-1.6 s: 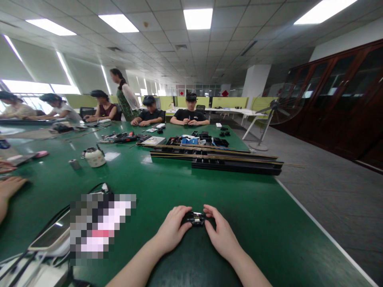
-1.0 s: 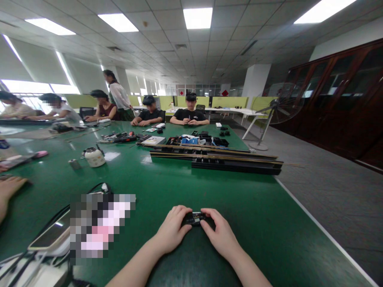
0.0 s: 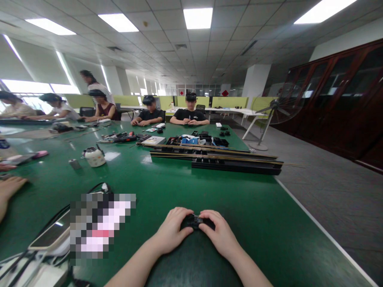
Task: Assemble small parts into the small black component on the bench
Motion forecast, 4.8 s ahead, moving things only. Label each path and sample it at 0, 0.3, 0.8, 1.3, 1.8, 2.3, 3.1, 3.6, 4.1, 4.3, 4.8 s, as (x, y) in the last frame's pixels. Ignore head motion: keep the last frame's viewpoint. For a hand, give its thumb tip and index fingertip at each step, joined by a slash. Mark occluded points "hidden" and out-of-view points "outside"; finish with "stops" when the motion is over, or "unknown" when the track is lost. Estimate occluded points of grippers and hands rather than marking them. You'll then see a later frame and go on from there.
small silver metal part: (200, 220) (202, 216) (207, 209) (211, 207) (212, 205) (213, 206) (208, 207) (201, 216) (198, 223) (198, 224) (196, 221)
right hand: (201, 225)/(198, 219) (203, 220)/(201, 214) (208, 211)/(207, 204) (213, 207)/(211, 202) (214, 205)/(212, 201) (214, 206)/(213, 201) (209, 210)/(208, 205) (204, 219)/(201, 212) (200, 227)/(195, 220) (200, 228)/(195, 222) (203, 230)/(198, 214)

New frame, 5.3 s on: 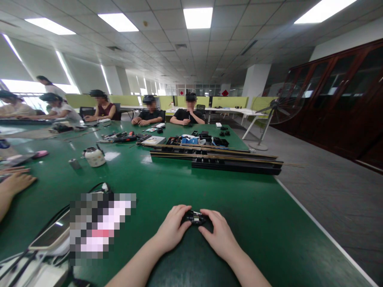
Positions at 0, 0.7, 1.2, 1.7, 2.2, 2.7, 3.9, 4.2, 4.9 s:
small silver metal part: (196, 220) (196, 220) (196, 220) (196, 220) (198, 222) (199, 224) (207, 210) (208, 208) (212, 206)
right hand: (203, 227)/(199, 212) (202, 226)/(199, 212) (202, 226)/(200, 213) (202, 226)/(200, 213) (200, 228)/(198, 218) (200, 229)/(197, 223) (207, 213)/(207, 206) (210, 210)/(209, 205) (213, 207)/(212, 203)

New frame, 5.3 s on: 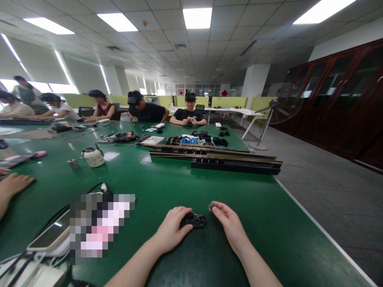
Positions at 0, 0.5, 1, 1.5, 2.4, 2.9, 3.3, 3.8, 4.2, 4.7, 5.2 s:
small silver metal part: (211, 206) (212, 207) (209, 208) (204, 212) (198, 223) stops
right hand: (213, 207)/(211, 202) (213, 207)/(212, 203) (210, 210)/(209, 205) (205, 215)/(204, 208) (200, 227)/(194, 219) (200, 228)/(194, 221) (201, 230)/(198, 212) (202, 231)/(198, 212) (202, 231)/(199, 212) (201, 227)/(200, 211) (205, 217)/(203, 208)

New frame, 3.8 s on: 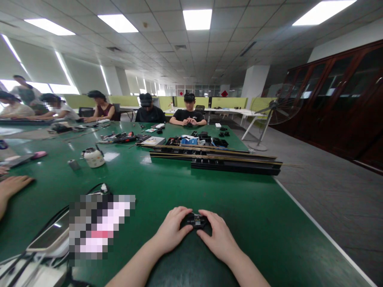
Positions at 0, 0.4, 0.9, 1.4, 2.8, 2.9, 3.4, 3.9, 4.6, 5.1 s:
right hand: (202, 232)/(198, 213) (202, 232)/(198, 213) (201, 228)/(199, 212) (205, 218)/(203, 209) (221, 202)/(215, 202) (221, 202)/(215, 203) (218, 203)/(212, 204) (200, 230)/(196, 221) (198, 230)/(197, 223) (201, 223)/(200, 218)

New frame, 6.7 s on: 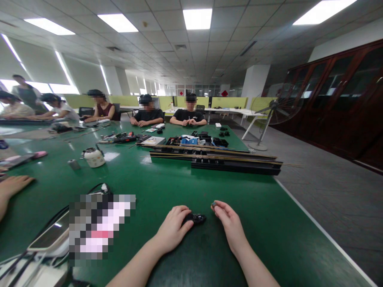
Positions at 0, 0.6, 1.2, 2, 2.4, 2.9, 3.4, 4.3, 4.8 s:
small silver metal part: (214, 205) (214, 205) (214, 205) (199, 226) (199, 226) (199, 227) (199, 226) (197, 222) (197, 222)
left hand: (191, 222)/(193, 213) (192, 228)/(194, 214) (192, 231)/(195, 214) (193, 229)/(196, 214) (193, 228)/(196, 214) (193, 228)/(196, 215) (191, 227)/(196, 214) (187, 222)/(193, 209) (188, 222)/(193, 210)
right hand: (215, 206)/(214, 203) (215, 207)/(214, 203) (215, 206)/(215, 202) (200, 230)/(194, 224) (199, 229)/(196, 224) (199, 231)/(195, 224) (201, 232)/(197, 223) (211, 222)/(204, 210) (214, 214)/(210, 206)

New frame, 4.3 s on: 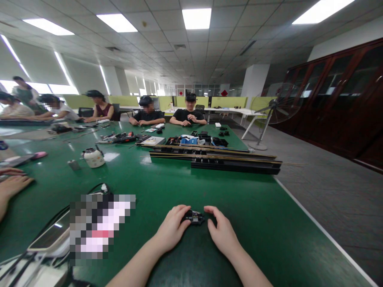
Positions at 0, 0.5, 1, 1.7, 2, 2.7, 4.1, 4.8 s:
right hand: (210, 221)/(203, 209) (213, 214)/(210, 205) (214, 211)/(213, 204) (215, 210)/(214, 204) stops

